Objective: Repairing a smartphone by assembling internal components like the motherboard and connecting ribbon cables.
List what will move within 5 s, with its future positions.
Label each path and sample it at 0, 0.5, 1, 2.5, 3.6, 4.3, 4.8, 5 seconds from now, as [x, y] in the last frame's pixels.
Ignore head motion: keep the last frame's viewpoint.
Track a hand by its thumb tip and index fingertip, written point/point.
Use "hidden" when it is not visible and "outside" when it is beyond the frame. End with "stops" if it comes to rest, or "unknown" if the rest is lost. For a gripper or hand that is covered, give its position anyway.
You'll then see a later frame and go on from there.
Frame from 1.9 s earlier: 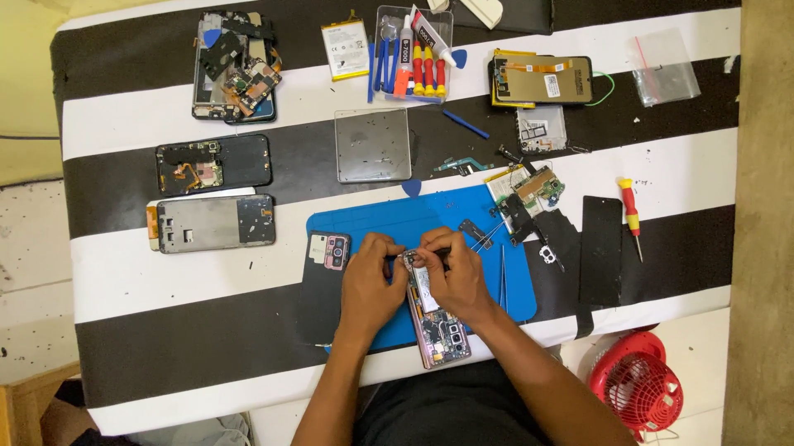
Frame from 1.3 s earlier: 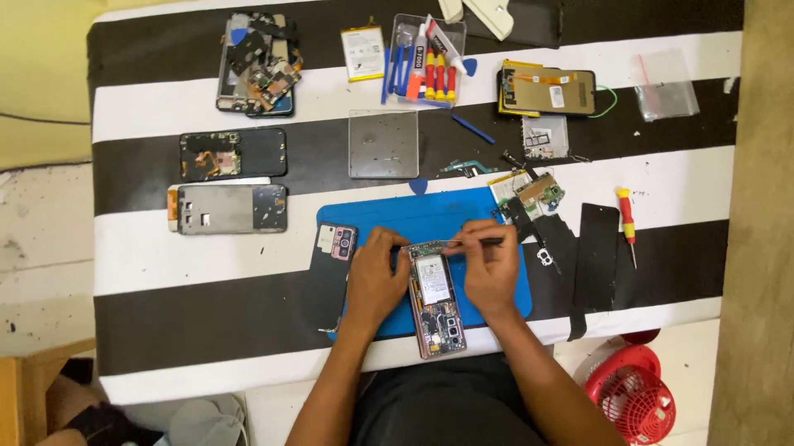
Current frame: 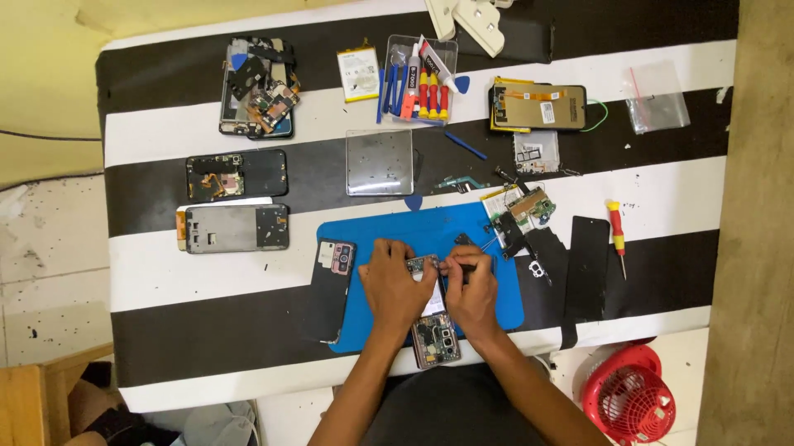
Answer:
metal tweezers: [489, 243] [489, 243] [489, 243] [489, 243] [489, 243] [489, 243] [473, 268] [473, 272]
small black screwdriver: [462, 265] [464, 263] [463, 264] [464, 267] [519, 275] stops
left hand: [428, 262]/[413, 260] [404, 268]/[413, 260] [425, 258]/[420, 260] [418, 268]/[414, 260] [408, 262]/[412, 254] [392, 265]/[404, 260] stops
right hand: [456, 257]/[458, 263] [458, 253]/[460, 258] [455, 252]/[459, 256] [456, 257]/[456, 263] [516, 267]/[537, 244] [465, 250]/[479, 265] [484, 261]/[492, 280] [474, 261]/[485, 278]

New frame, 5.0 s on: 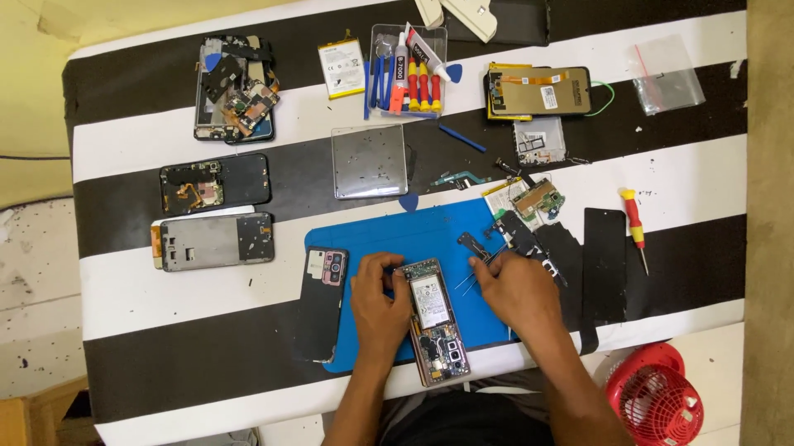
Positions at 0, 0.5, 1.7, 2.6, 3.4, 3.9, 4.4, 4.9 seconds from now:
black motherboard cover with flexible flap: [541, 243] [541, 243] [541, 243] [541, 243] [533, 254] [534, 259] [530, 254] [470, 312]
metal tweezers: [476, 275] [503, 260] [565, 283] hidden hidden hidden hidden hidden
left hand: [389, 271]/[401, 264] [381, 272]/[396, 263] [396, 292]/[414, 283] [395, 288]/[406, 274] [395, 290]/[406, 276] [394, 290]/[405, 277] [394, 292]/[405, 278] [442, 327]/[454, 305]
right hand: [478, 263]/[491, 280] [490, 265]/[488, 264] [511, 276]/[513, 278] [556, 259]/[565, 250] [538, 273]/[562, 220] [541, 268]/[548, 253] [530, 265]/[545, 253] [482, 316]/[481, 306]

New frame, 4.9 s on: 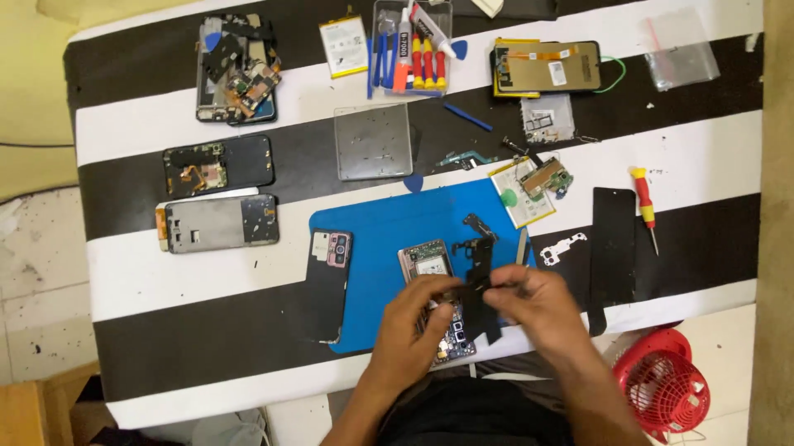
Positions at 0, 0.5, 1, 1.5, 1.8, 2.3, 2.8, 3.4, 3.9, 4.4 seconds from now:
black motherboard cover with flexible flap: [476, 291] [464, 272] [460, 302] [445, 302] [449, 304] [449, 299] [430, 300] [425, 300] [426, 299] [431, 297]
left hand: [448, 304]/[460, 283] [444, 309]/[448, 283] [423, 302]/[438, 303] [421, 306]/[433, 316] [414, 300]/[421, 288] [406, 292]/[424, 306] [376, 306]/[398, 299] [383, 309]/[366, 287] [396, 318]/[360, 284] [383, 296]/[373, 264]
right hand: [488, 297]/[488, 286] [461, 296]/[468, 289] [478, 306]/[479, 287] [474, 325]/[471, 316] [477, 321]/[475, 321] [470, 312]/[466, 305] [462, 321]/[459, 301] [460, 320]/[458, 314] [458, 322]/[456, 323] [454, 331]/[464, 296]

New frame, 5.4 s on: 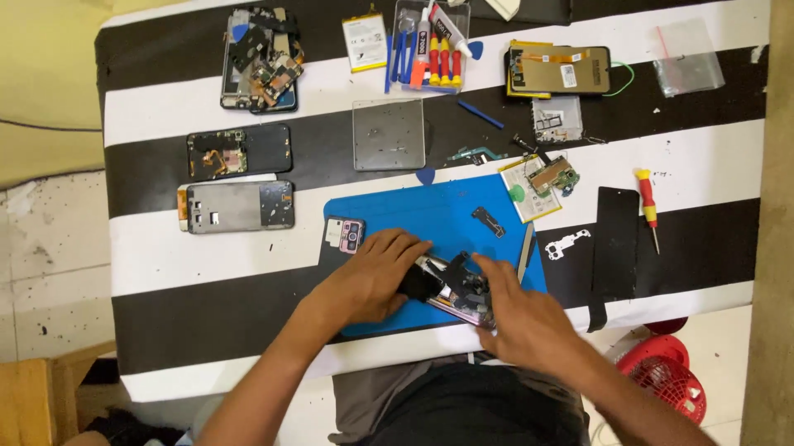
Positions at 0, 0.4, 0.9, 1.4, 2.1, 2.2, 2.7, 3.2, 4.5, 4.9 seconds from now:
opened smartphone with exposed battery: [447, 290] [444, 280] [450, 279] [449, 276] [449, 278] [449, 277] [450, 277] [449, 279] [449, 278] [444, 272]
black motherboard cover with flexible flap: [444, 282] [440, 274] [455, 278] [464, 280] [480, 274] [482, 273] [483, 273] [485, 274] [482, 274] [478, 272]
left hand: [404, 297]/[428, 245] [408, 310]/[404, 258] [421, 317]/[418, 276] [441, 329]/[436, 286] [461, 314]/[461, 282] [463, 314]/[462, 286] [462, 314]/[466, 286] [471, 306]/[469, 280] [465, 279]/[465, 263] [453, 279]/[454, 262]
right hand: [474, 333]/[476, 258] [479, 310]/[455, 239] [474, 293]/[464, 251] [489, 293]/[476, 249] [497, 297]/[490, 252] [499, 296]/[490, 252] [499, 291]/[492, 257] [497, 288]/[492, 259] [493, 300]/[504, 256] [493, 282]/[495, 254]

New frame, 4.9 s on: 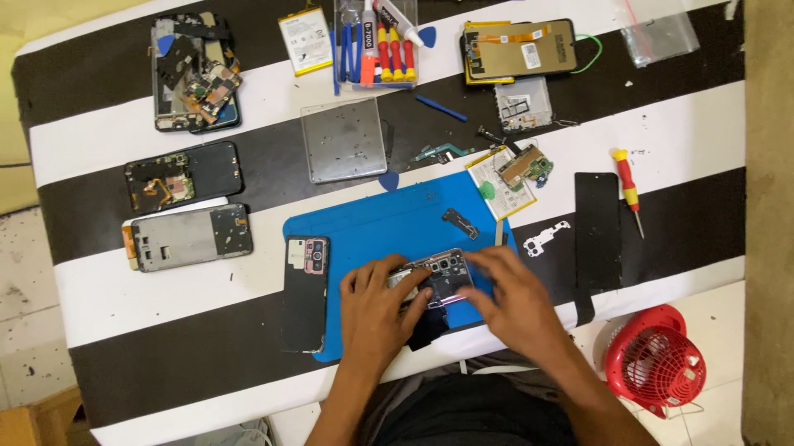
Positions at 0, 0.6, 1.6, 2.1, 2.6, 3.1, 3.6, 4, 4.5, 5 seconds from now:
metal tweezers: hidden [519, 259] [512, 272] [516, 273] [515, 277] [496, 289] [478, 289] [483, 282] [482, 286] [468, 270]
left hand: [426, 291]/[425, 273] [429, 298]/[451, 279] [439, 298]/[456, 281] [444, 299]/[462, 284] [444, 294]/[461, 287] [406, 314]/[424, 294] [406, 317]/[425, 300] [406, 306]/[424, 298] [409, 307]/[434, 293] [408, 304]/[432, 295]
right hand: [468, 291]/[467, 261] [506, 258]/[498, 256] [498, 265]/[497, 269] [507, 261]/[499, 278] [501, 266]/[496, 283] [484, 284]/[486, 292] [467, 285]/[465, 291] [472, 279]/[468, 289] [472, 279]/[469, 287] [458, 266]/[453, 271]

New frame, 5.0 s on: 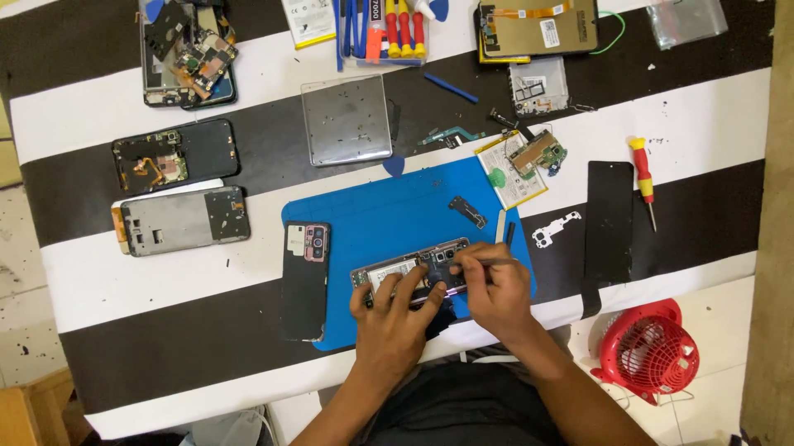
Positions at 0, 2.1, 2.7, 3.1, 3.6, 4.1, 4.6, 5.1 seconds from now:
metal tweezers: [478, 261] [557, 254] [493, 167] stops
left hand: [414, 295]/[439, 286] [396, 285]/[399, 285] [401, 271]/[408, 253] stops
right hand: [468, 257]/[461, 262] [542, 250]/[537, 246] [477, 165]/[473, 166] [475, 164]/[472, 169] [474, 166]/[469, 172] [477, 166]/[473, 171] stops

